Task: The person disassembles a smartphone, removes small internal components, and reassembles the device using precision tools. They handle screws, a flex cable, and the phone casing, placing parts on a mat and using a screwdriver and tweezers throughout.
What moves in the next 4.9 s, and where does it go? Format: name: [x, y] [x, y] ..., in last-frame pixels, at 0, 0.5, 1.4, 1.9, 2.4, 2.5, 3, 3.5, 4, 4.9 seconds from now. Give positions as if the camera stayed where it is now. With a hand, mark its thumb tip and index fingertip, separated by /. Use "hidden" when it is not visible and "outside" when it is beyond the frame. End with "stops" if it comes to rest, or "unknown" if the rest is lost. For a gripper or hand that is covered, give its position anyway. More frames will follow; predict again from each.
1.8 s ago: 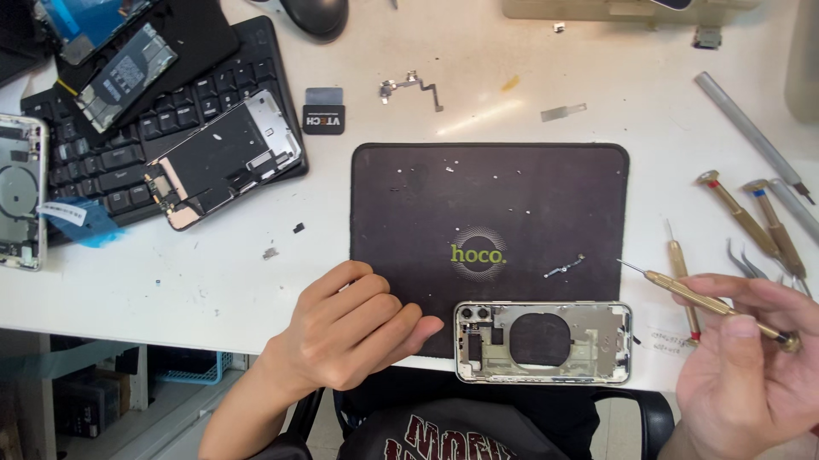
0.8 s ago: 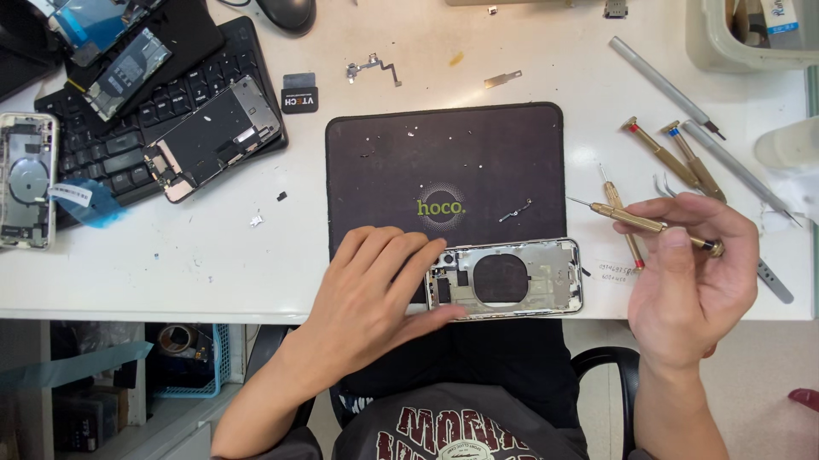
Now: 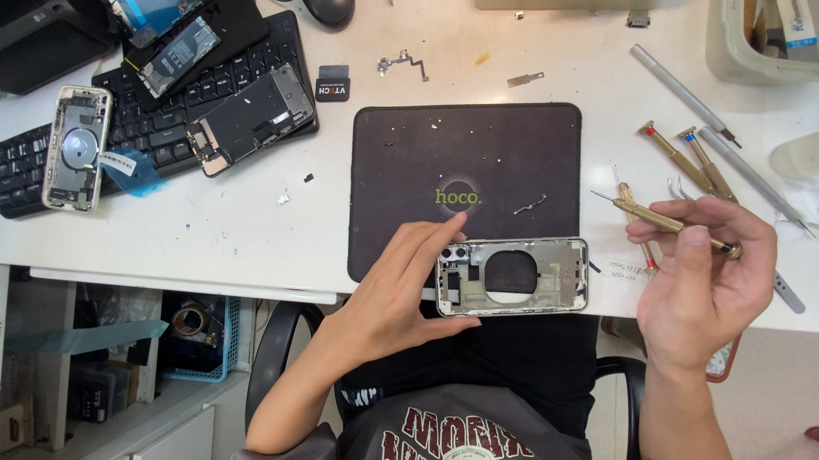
empty phone housing with round cutout: [512, 277] [520, 276] [530, 276] [521, 276] [525, 277] [526, 277] [513, 278] stops
brass precision screwdriver: [667, 222] [632, 238] [699, 203] [683, 205] stops
curved steel tweezers: [677, 190] [677, 190] [706, 209] [721, 218] [704, 277] [700, 289] [533, 262] [537, 259] [538, 260] [542, 274]
left hand: [473, 326]/[463, 213] [479, 324]/[467, 222] [482, 319]/[476, 225] [477, 320]/[468, 228] [482, 323]/[469, 227] [483, 323]/[469, 227] [478, 322]/[467, 229] [477, 324]/[466, 232] stops
right hand: [695, 228]/[704, 214] [656, 236]/[680, 211] [692, 227]/[682, 200] [720, 214]/[720, 199] unknown

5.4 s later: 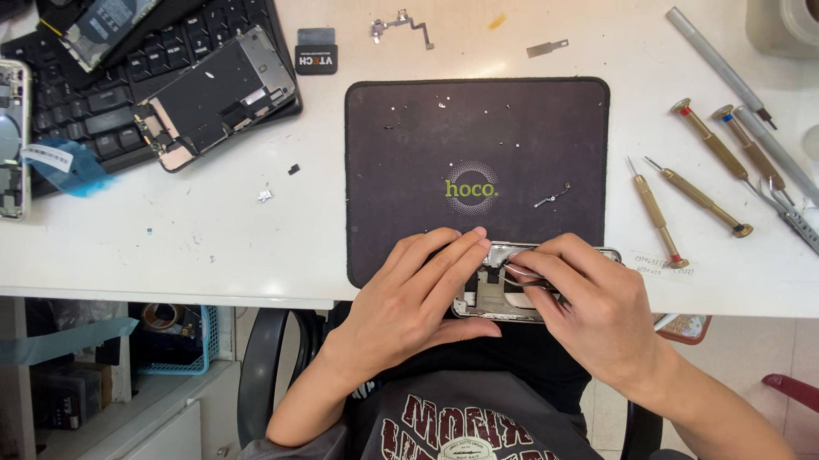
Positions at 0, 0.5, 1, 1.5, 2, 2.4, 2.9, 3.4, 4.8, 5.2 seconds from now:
empty phone housing with round cutout: [518, 284] [522, 286] [418, 332] [135, 257] [164, 224] [169, 219] stops
curved steel tweezers: [540, 280] [575, 277] [649, 221] [661, 230] [678, 243] [686, 252] [631, 254] [717, 243] [757, 170] [757, 170]
small black flex cable: hidden hidden [620, 225] [617, 227] [613, 231] [609, 235] [575, 243] [583, 238] stops
tiny metal bracket: hidden hidden hidden hidden hidden hidden hidden hidden [622, 248] [637, 264]
left hand: [496, 334]/[481, 239] [486, 337]/[479, 242] [365, 386]/[318, 295] [130, 304]/[20, 224] [143, 283]/[86, 209] [154, 274]/[92, 203] [528, 69]/[536, 45] outside [598, 246]/[610, 238] [616, 262]/[629, 242]
right hand: [521, 280]/[519, 258] [555, 269]/[555, 253] [641, 230]/[636, 233] [623, 211]/[625, 217] [643, 232]/[649, 233] [629, 237]/[634, 227] [594, 255]/[603, 240] [664, 243]/[673, 212] [643, 252]/[670, 223] [639, 266]/[666, 234]

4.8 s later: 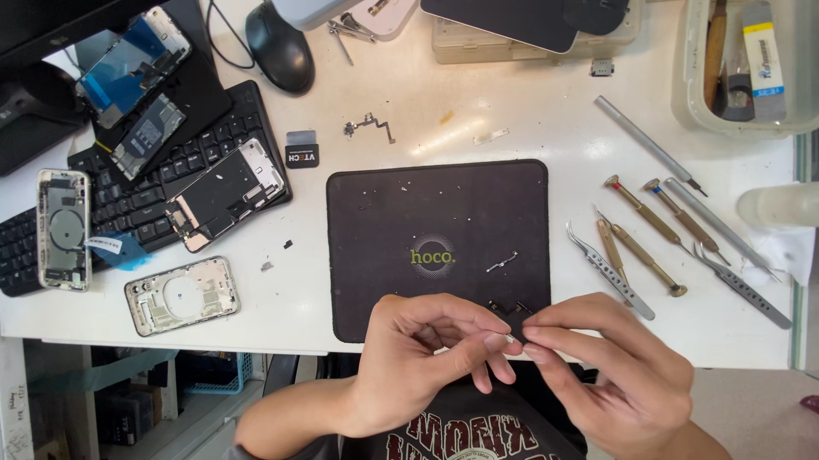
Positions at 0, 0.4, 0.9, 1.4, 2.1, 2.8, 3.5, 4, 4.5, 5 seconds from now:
tiny metal bracket: [511, 339] [516, 356] [521, 365] [507, 350] [501, 334] [500, 348] [505, 323] [499, 325] [499, 360] [485, 335]
left hand: [489, 338]/[501, 330] [501, 353]/[507, 339] [496, 372]/[506, 352] [491, 356]/[497, 348] [498, 350]/[493, 340] [503, 355]/[491, 350] [498, 334]/[497, 325] [483, 336]/[481, 324] [447, 447]/[456, 423] [481, 365]/[485, 338]
right hand: [535, 339]/[545, 320] [524, 355]/[537, 332] [527, 377]/[531, 366] [511, 356]/[521, 344] [507, 345]/[515, 322] [503, 346]/[520, 332] [510, 322]/[513, 304] [507, 324]/[502, 313] [507, 357]/[492, 356] [499, 337]/[487, 336]

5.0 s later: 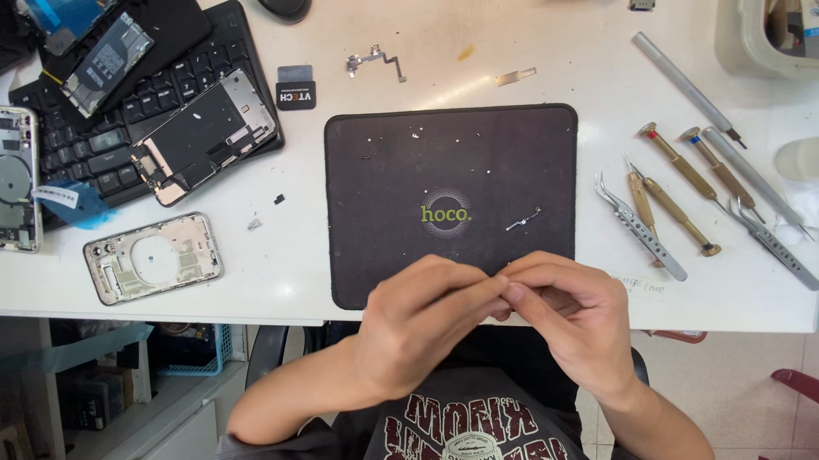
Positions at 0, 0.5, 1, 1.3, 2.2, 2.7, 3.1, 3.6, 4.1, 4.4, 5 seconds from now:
tiny metal bracket: [500, 282] [513, 261] [514, 270] [513, 276] [494, 267] [491, 273] [493, 287] [492, 274] [414, 265] [372, 260] [372, 260]
left hand: [499, 312]/[506, 280] [497, 263]/[507, 260] [493, 271]/[506, 272] [495, 281]/[507, 281] [481, 274]/[490, 272] [480, 283]/[485, 284] [483, 295]/[483, 295] [487, 286]/[482, 280] [422, 245]/[420, 237] [328, 246]/[332, 246] [379, 284]/[369, 258]
right hand: [512, 288]/[499, 287] [526, 267]/[528, 246] [527, 267]/[525, 255] [526, 274]/[525, 258] [513, 269]/[499, 252] [509, 270]/[500, 256] [508, 278]/[499, 267] [508, 271]/[504, 257] [526, 248]/[525, 235] [521, 256]/[522, 241] [530, 249]/[531, 237]

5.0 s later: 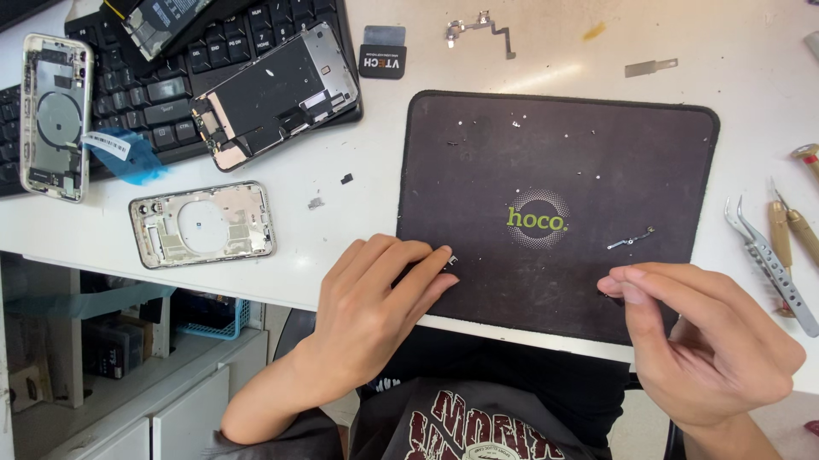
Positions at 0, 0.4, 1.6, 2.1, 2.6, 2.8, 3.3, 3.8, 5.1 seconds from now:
tiny metal bracket: [452, 261] hidden [553, 329] [553, 332] [549, 333] [551, 327] [543, 322] [547, 342] [542, 351]
left hand: [445, 283]/[441, 254] [453, 269]/[450, 254] [534, 328]/[547, 322] [545, 337]/[548, 325] [543, 341]/[548, 328] [544, 336]/[549, 324] [543, 326]/[548, 312] [538, 337]/[556, 329] [556, 368]/[558, 341]
right hand: [633, 273]/[641, 260] [632, 275]/[643, 264] [562, 325]/[579, 308] [566, 326]/[579, 311] [567, 323]/[579, 310] [570, 319]/[578, 307] [568, 324]/[569, 310] [573, 340]/[560, 334] [572, 352]/[567, 335]

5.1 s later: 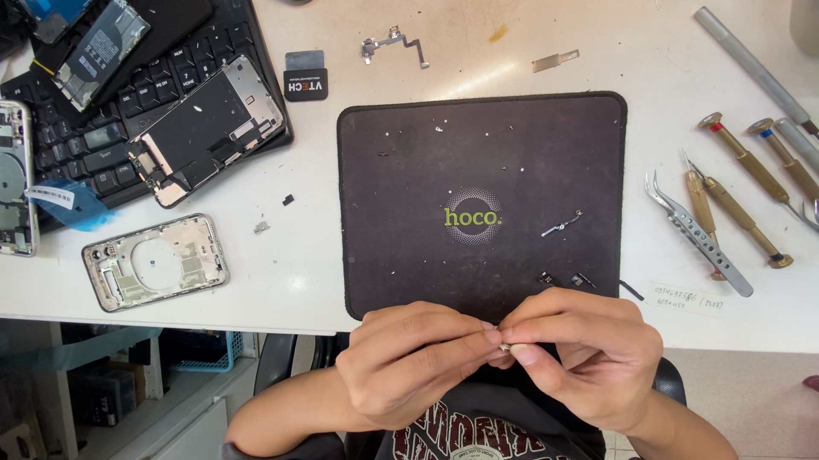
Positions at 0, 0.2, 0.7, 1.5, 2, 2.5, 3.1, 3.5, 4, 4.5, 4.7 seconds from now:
phone housing with charging coil: [15, 178] [15, 178] [15, 178] [15, 178] [15, 178] [15, 178] [15, 178] [15, 178] [10, 171] [98, 302] [201, 351]
tiny metal bracket: [504, 346] [504, 354] [504, 335] hidden hidden hidden hidden [438, 227] stops
left hand: [496, 359]/[490, 333] [496, 364]/[490, 336] [492, 350]/[495, 328] [457, 376]/[450, 359] [482, 344]/[482, 323] [518, 337]/[520, 333] [361, 314]/[365, 289] [64, 241]/outside [30, 220]/outside [103, 368]/outside [195, 409]/[15, 443]
right hand: [517, 342]/[508, 326] [515, 346]/[508, 333] [522, 337]/[524, 319] [654, 323]/[669, 313] [668, 325]/[680, 318] [649, 297]/[652, 293] [629, 246]/[615, 235] [610, 231]/[604, 220] [598, 217]/[600, 205] [578, 241]/[586, 225] [539, 308]/[543, 296]

